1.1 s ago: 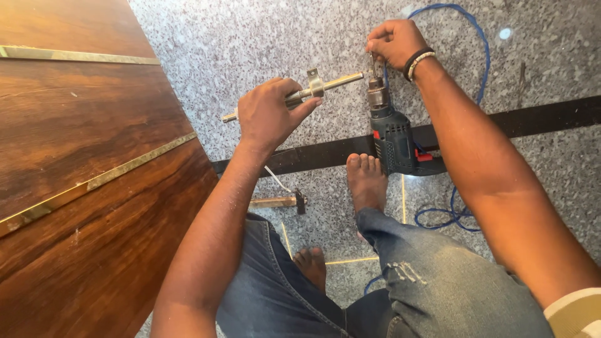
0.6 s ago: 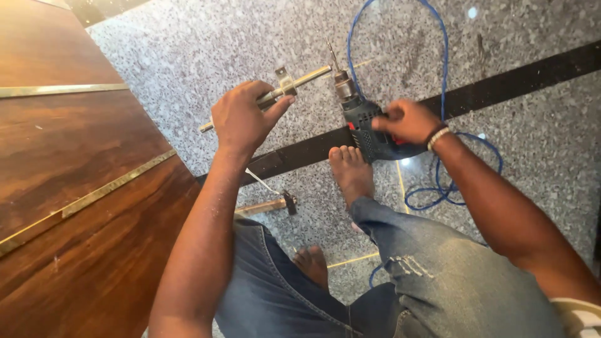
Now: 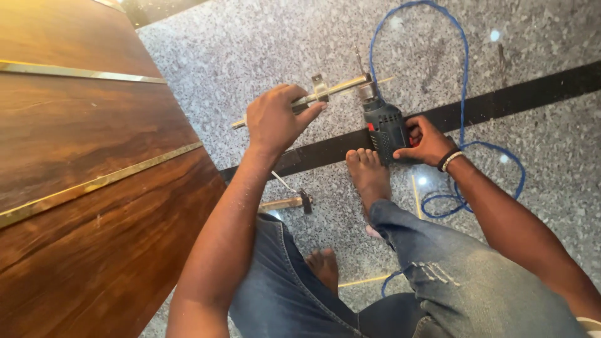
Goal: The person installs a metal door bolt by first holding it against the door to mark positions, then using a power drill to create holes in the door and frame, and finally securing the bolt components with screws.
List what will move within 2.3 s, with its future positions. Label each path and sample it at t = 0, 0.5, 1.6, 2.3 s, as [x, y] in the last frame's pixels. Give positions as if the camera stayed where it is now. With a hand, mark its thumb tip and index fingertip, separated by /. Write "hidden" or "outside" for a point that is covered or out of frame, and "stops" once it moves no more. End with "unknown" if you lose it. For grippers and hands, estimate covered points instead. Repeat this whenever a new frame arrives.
metal door bolt: [302, 101] [306, 125] [421, 205] [409, 230]
wooden door with gold strips: [89, 169] [89, 169] outside hidden
left hand: [325, 107]/[304, 101] [327, 130]/[307, 128] [443, 226]/[424, 199] [431, 250]/[409, 225]
right hand: [398, 158]/[410, 126] [386, 149]/[406, 106] unknown

